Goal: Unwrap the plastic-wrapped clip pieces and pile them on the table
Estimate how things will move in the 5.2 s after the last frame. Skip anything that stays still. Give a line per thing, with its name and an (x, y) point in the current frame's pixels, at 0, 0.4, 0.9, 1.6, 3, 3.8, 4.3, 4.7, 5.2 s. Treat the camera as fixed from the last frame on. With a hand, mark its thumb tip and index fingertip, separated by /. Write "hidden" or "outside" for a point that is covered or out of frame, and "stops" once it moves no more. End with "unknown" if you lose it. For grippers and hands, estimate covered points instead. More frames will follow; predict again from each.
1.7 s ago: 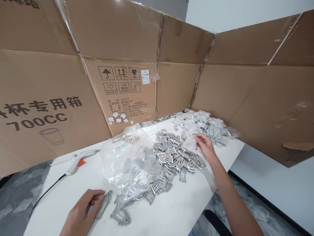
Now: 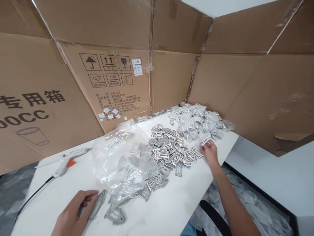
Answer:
small clear plastic wrapper: (199, 140) (193, 139) (193, 140) (198, 130) hidden hidden hidden hidden hidden
small clear plastic wrapper: hidden hidden hidden hidden (191, 138) (193, 137) (193, 133) (286, 164) hidden
flat metal clip piece: (206, 142) (201, 145) (199, 153) hidden hidden hidden hidden hidden hidden
right hand: (202, 142)/(203, 142) (197, 142)/(200, 139) (198, 144)/(200, 143) (207, 128)/(209, 129) (195, 142)/(198, 140) (197, 130)/(200, 130) (198, 129)/(201, 129) (253, 138)/(245, 135) (188, 137)/(192, 138)

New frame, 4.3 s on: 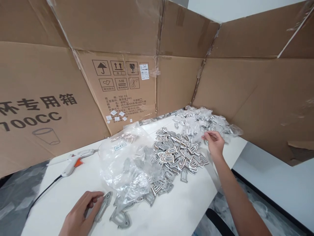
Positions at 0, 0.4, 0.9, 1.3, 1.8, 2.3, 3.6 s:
small clear plastic wrapper: (199, 138) (302, 175) hidden hidden hidden hidden hidden
small clear plastic wrapper: hidden hidden (193, 138) (196, 140) (194, 139) (197, 141) (198, 143)
flat metal clip piece: hidden hidden hidden (197, 141) (193, 141) (201, 145) (202, 160)
right hand: (205, 133)/(207, 133) (264, 145)/(256, 142) (194, 141)/(197, 142) (207, 137)/(204, 138) (199, 143)/(202, 141) (200, 145)/(200, 140) (207, 137)/(209, 139)

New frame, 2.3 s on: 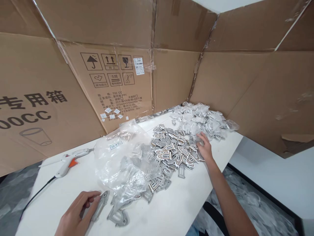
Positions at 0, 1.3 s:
flat metal clip piece: (198, 141) (199, 156)
right hand: (197, 141)/(197, 136) (204, 133)/(205, 135)

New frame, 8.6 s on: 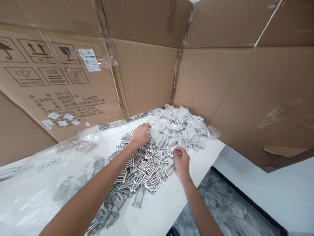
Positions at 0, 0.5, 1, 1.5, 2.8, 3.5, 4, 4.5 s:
small clear plastic wrapper: (154, 132) (168, 146) (167, 145) (152, 136) (177, 132) (262, 208) hidden hidden
left hand: (150, 133)/(153, 130) (165, 146)/(164, 146) (166, 145)/(163, 143) (152, 127)/(152, 129) (179, 138)/(182, 137) (148, 129)/(148, 133) (150, 141)/(151, 138) (148, 123)/(148, 125)
right hand: (175, 151)/(174, 151) (173, 151)/(172, 150) (170, 153)/(169, 148) (171, 151)/(171, 149) (169, 144)/(168, 146) stops

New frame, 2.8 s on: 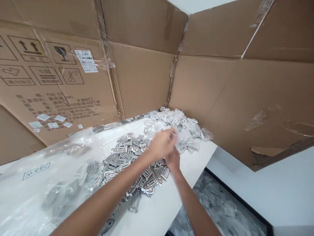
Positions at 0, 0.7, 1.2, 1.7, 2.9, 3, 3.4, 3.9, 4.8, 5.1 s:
small clear plastic wrapper: (175, 135) (253, 206) hidden hidden hidden hidden hidden hidden hidden hidden
small clear plastic wrapper: hidden (150, 134) (150, 139) (146, 131) (144, 139) (145, 140) (145, 142) (186, 143) (194, 180) (194, 180)
small clear plastic wrapper: hidden hidden hidden hidden hidden hidden hidden hidden (148, 131) (145, 139)
left hand: (176, 141)/(179, 139) (146, 132)/(145, 135) (147, 144)/(148, 141) (145, 126)/(145, 128) (141, 141)/(141, 141) (142, 142)/(143, 142) (145, 137)/(143, 139) (179, 141)/(179, 140) (146, 129)/(144, 129) (145, 144)/(144, 140)

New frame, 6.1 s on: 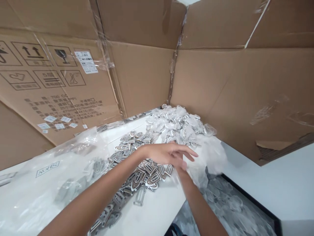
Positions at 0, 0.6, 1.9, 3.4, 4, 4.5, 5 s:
small clear plastic wrapper: hidden (157, 135) (156, 128) (167, 137) (163, 138) (156, 135) (150, 132)
left hand: (183, 161)/(194, 157) (154, 139)/(154, 137) (152, 126)/(152, 127) (168, 139)/(164, 137) (158, 138)/(159, 140) (153, 124)/(153, 125) (146, 124)/(147, 126)
right hand: (171, 145)/(167, 149) (187, 144)/(186, 142) (169, 142)/(168, 145) stops

